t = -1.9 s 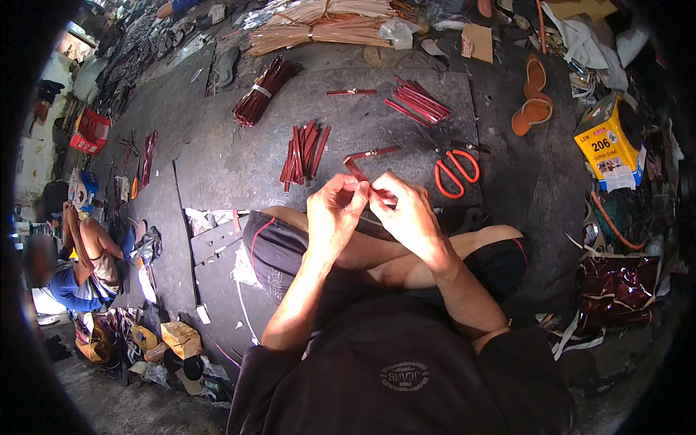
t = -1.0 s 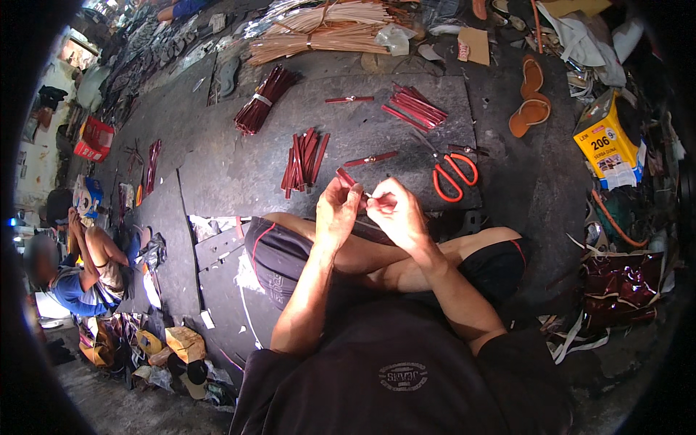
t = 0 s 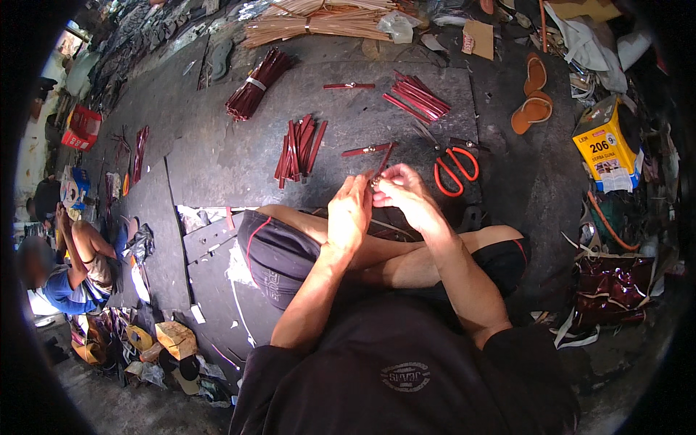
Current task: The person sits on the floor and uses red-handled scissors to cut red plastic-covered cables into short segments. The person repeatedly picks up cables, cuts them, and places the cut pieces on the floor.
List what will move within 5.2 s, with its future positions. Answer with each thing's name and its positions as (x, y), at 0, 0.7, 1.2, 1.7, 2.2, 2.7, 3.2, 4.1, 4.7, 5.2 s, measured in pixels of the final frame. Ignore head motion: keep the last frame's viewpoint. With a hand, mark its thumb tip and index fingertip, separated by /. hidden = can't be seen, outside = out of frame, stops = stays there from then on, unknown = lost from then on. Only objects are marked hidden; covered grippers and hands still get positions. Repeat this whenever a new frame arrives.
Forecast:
red-handled scissors: (448, 161) (448, 161) (448, 161) (448, 161) (445, 159) (416, 200) (403, 201) (402, 201) (404, 190) (400, 175)
short glossy red strip: (376, 176) (341, 164) (362, 173) (375, 166) (374, 172) stops
small metal buckle: (375, 184) (391, 169) (399, 131) (391, 127) stops
left hand: (365, 187)/(369, 174) (347, 182)/(344, 172) (368, 177)/(365, 175) (360, 164)/(357, 162) (365, 173)/(357, 170) (367, 174)/(359, 170) (366, 175)/(358, 171) (366, 175)/(357, 171) (368, 175)/(359, 170) (363, 178)/(346, 171)
right hand: (379, 181)/(383, 177) (383, 174)/(395, 164) (400, 133)/(399, 128) (405, 162)/(408, 161) (459, 179)/(463, 161) (437, 186)/(417, 227) (420, 180)/(406, 231) (417, 181)/(406, 230) (411, 171)/(410, 220) (404, 143)/(424, 209)

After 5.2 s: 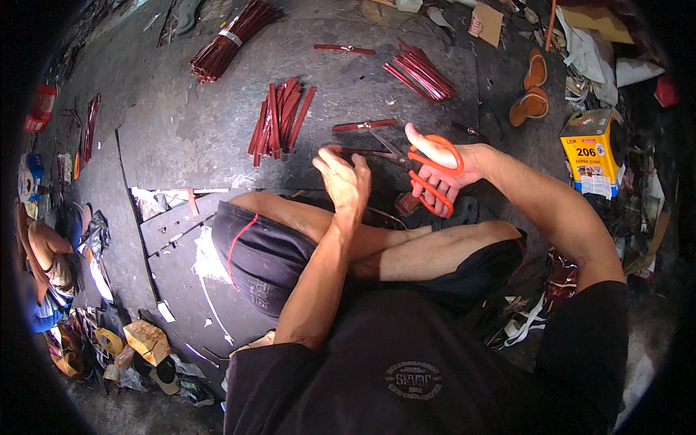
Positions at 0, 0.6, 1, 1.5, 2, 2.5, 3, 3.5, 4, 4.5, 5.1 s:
red-handled scissors: (418, 166) (411, 153) (409, 155) (412, 171) (445, 212) (463, 209) (466, 148) (483, 156) stops
short glossy red strip: (362, 152) (368, 153) (370, 153) (369, 152) (366, 159) (368, 132) (368, 135) (361, 163) (379, 156) (416, 178) (423, 183)
small metal buckle: (389, 102) (389, 102) (389, 102) (389, 102) (389, 102) (389, 102) (389, 102) (389, 100) (425, 114) (431, 193) (430, 200)
left hand: (353, 156)/(333, 147) (407, 167)/(419, 161) (405, 169)/(418, 166) (401, 172)/(407, 169) (370, 156)/(367, 151) (369, 131)/(366, 127) (352, 135)/(355, 131) (345, 159)/(346, 153) (363, 156)/(366, 147) (406, 178)/(408, 164) (409, 195)/(409, 174)
right hand: (417, 127)/(424, 198) (408, 110)/(422, 194) (400, 118)/(420, 195) (397, 138)/(414, 200) (439, 182)/(420, 229) (453, 199)/(430, 228) (439, 155)/(465, 132) (406, 112)/(396, 99) (434, 124)/(429, 116) (440, 199)/(438, 190) (438, 207)/(443, 195)

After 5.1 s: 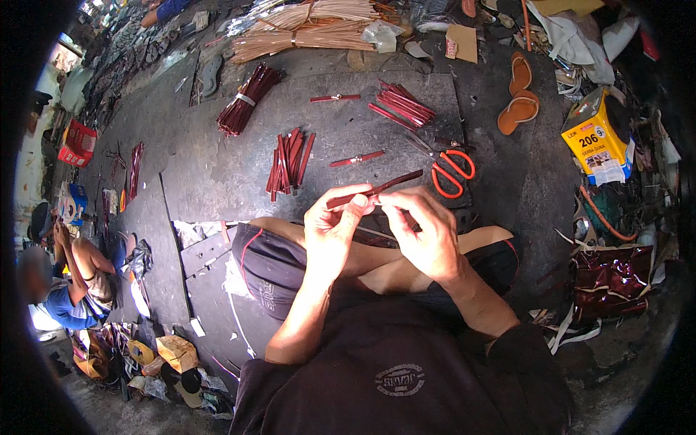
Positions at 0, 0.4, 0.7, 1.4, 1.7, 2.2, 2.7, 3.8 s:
small metal buckle: (376, 201) (379, 203) (379, 203) (377, 202) (374, 203) (376, 205) (379, 206) (375, 220)
left hand: (364, 201)/(366, 185) (372, 210)/(360, 190) (371, 209)/(360, 189) (368, 207)/(361, 190) (367, 205)/(365, 187) (372, 210)/(371, 186) (375, 213)/(374, 187) (348, 199)/(355, 187)
right hand: (393, 208)/(389, 196) (386, 210)/(393, 194) (390, 208)/(392, 196) (391, 204)/(391, 195) (389, 205)/(389, 198) (389, 212)/(387, 197) (390, 212)/(390, 199) (393, 228)/(391, 218)

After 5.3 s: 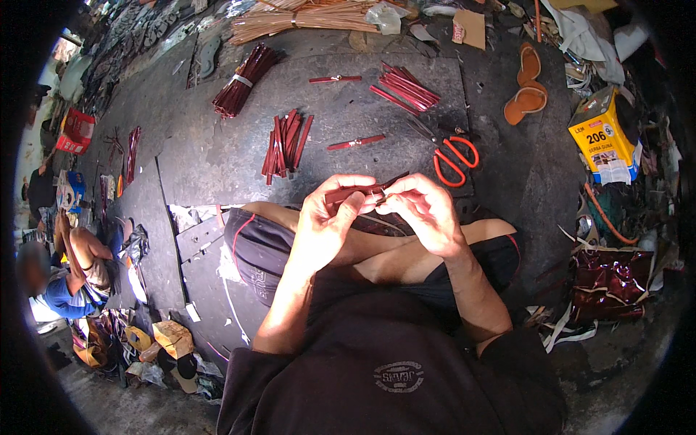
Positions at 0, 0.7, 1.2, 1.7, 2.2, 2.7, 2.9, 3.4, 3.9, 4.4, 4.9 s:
red-handled scissors: (447, 152) (447, 152) (447, 152) (447, 152) (447, 152) (447, 152) (447, 152) (447, 152) (447, 152) (442, 151) (430, 156)
short glossy red strip: (370, 189) (370, 194) (383, 204) (382, 206) (383, 191) (380, 195) (381, 197) (378, 198) (357, 158) (358, 168) (356, 171)
small metal buckle: (381, 198) (384, 200) (387, 209) (388, 213) (389, 199) (390, 203) (389, 204) (384, 207) (389, 167) (386, 160) (386, 160)
left hand: (361, 196)/(371, 183) (376, 210)/(370, 187) (380, 218)/(379, 196) (379, 223)/(377, 199) (384, 213)/(376, 192) (386, 216)/(376, 193) (386, 220)/(380, 192) (363, 205)/(374, 187) (348, 164)/(353, 149) (351, 169)/(346, 166) (349, 172)/(342, 170)
right hand: (395, 201)/(389, 194) (392, 202)/(400, 176) (393, 217)/(396, 195) (395, 219)/(393, 193) (395, 209)/(394, 193) (396, 207)/(392, 198) (396, 207)/(391, 198) (396, 212)/(389, 202) (384, 166)/(387, 164) (453, 168)/(460, 143) (437, 171)/(447, 168)

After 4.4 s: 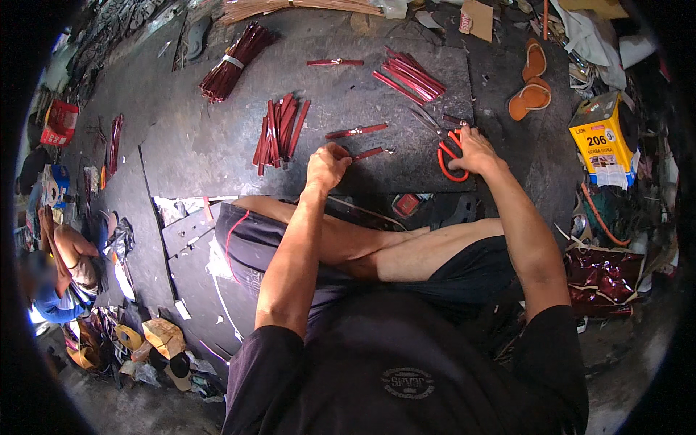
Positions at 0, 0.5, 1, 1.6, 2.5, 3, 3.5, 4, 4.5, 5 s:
red-handled scissors: (447, 145) (442, 151) (390, 193) (472, 147) (433, 211) (408, 196) (399, 192) (398, 189) (384, 165) (389, 182)
short glossy red strip: (356, 158) (353, 160) (355, 158) (380, 160) (367, 163) (362, 163) (360, 163) (361, 162) (364, 166) (358, 162)
left hand: (348, 159)/(343, 154) (346, 162)/(338, 159) (346, 160)/(336, 158) (375, 172)/(378, 162) (365, 164)/(362, 164) (354, 166)/(340, 162) (355, 166)/(342, 162) (355, 165)/(342, 162) (359, 166)/(349, 163) (353, 164)/(348, 161)
right hand: (454, 160)/(462, 136) (442, 165)/(451, 162) (406, 168)/(397, 217) (424, 146)/(437, 140) (441, 187)/(421, 231) (411, 164)/(412, 222) (404, 162)/(403, 220) (399, 158)/(409, 217) (374, 139)/(405, 199) (363, 152)/(397, 200)

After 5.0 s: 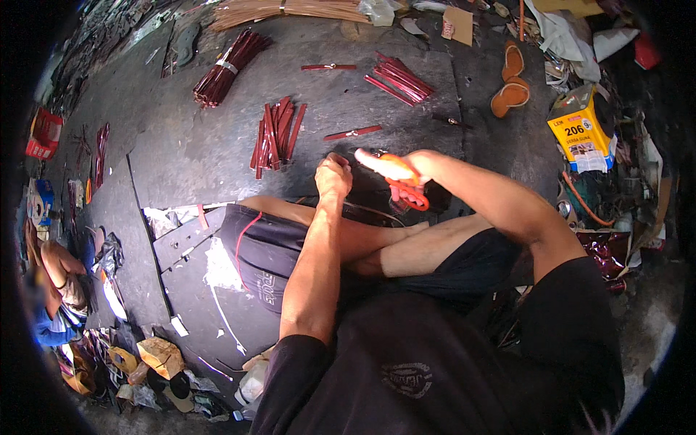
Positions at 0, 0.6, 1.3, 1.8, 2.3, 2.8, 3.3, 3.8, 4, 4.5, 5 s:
red-handled scissors: (394, 176) (410, 196) (427, 135) (436, 131) stops
short glossy red strip: (352, 164) (359, 160) (306, 150) (341, 147) (375, 139) (372, 152) (377, 154) (394, 154) (397, 154) (396, 156) (395, 160)
small metal buckle: (383, 152) (383, 152) hidden hidden (418, 152) (421, 156) (420, 150) (417, 159) (417, 162) (410, 166) (412, 170)
left hand: (348, 166)/(342, 164) (353, 166)/(351, 161) (300, 159)/(298, 154) (326, 162)/(324, 152) (360, 153)/(356, 140) (363, 157)/(350, 150) (365, 157)/(357, 149) (368, 158)/(372, 148) (371, 160)/(377, 148) (380, 162)/(383, 149) (383, 164)/(386, 152)
right hand: (362, 152)/(395, 197) (412, 162)/(388, 223) (426, 135)/(434, 126) (353, 206)/(352, 203) (413, 163)/(406, 155) (418, 165)/(418, 159) (427, 157)/(420, 141) (419, 177)/(417, 165) (420, 175)/(418, 163) (417, 176)/(413, 166) (418, 179)/(414, 169)

